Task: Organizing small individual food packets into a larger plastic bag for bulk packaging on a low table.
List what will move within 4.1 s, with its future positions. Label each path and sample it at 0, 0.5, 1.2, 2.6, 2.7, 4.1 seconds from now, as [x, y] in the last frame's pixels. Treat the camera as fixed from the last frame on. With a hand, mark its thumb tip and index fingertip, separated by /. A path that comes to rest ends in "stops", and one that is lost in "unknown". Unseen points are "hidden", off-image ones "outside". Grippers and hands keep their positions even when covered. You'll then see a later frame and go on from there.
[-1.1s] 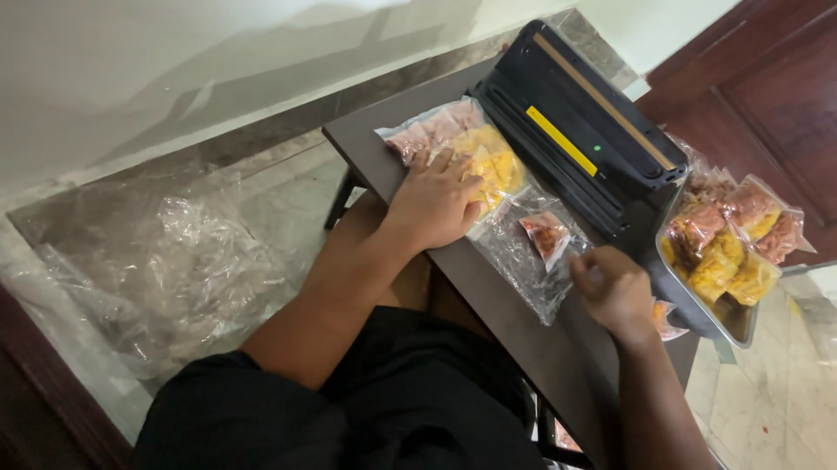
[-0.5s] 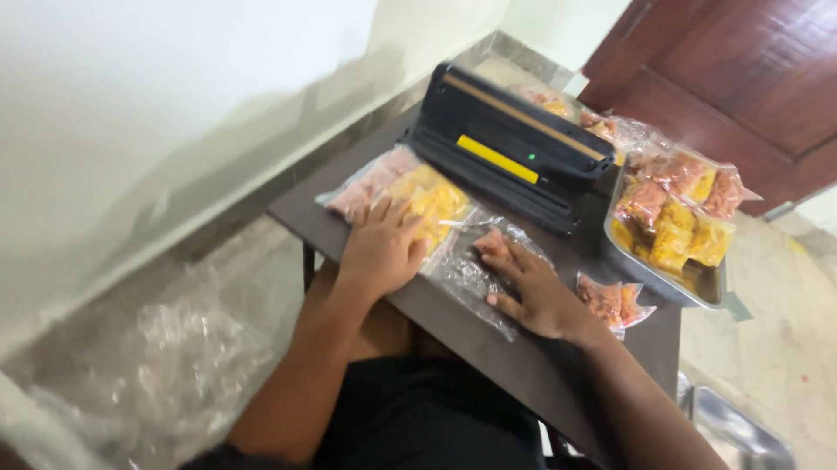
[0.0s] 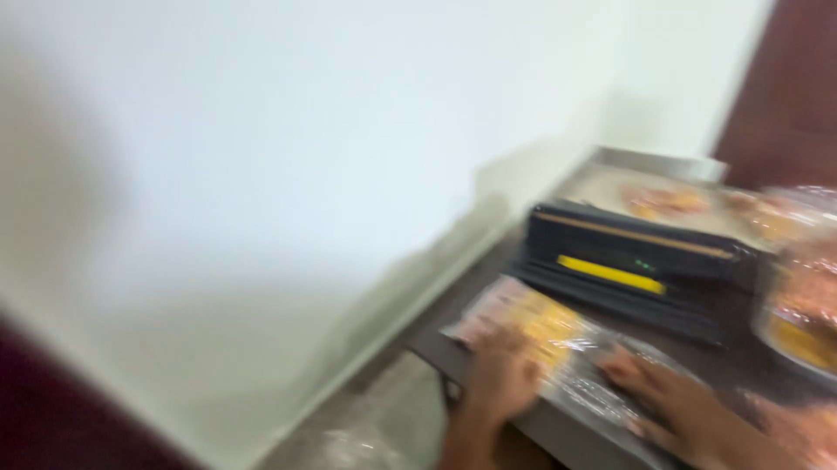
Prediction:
left hand: [534, 365]/[530, 349] [536, 373]/[530, 370] [534, 359]/[534, 338] stops
right hand: [619, 425]/[601, 373] [618, 389]/[604, 366] [625, 424]/[608, 378] stops

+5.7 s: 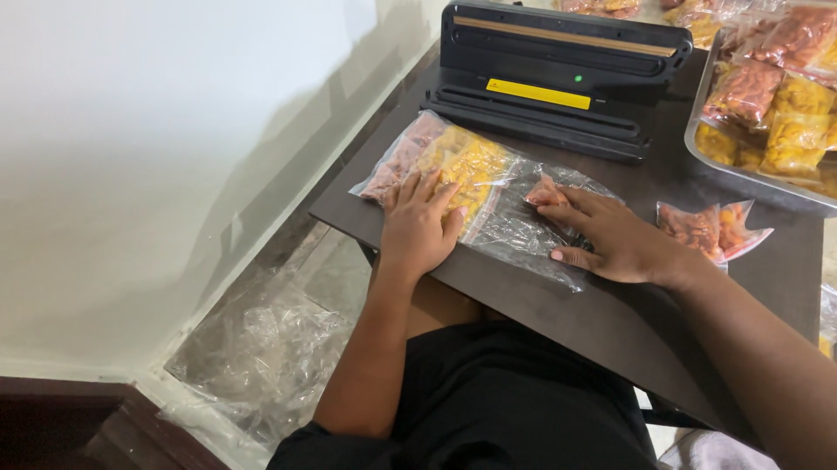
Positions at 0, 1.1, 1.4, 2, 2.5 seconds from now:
large clear plastic bag with food packets: [481, 193] [484, 211] [485, 216] [470, 190] [467, 182]

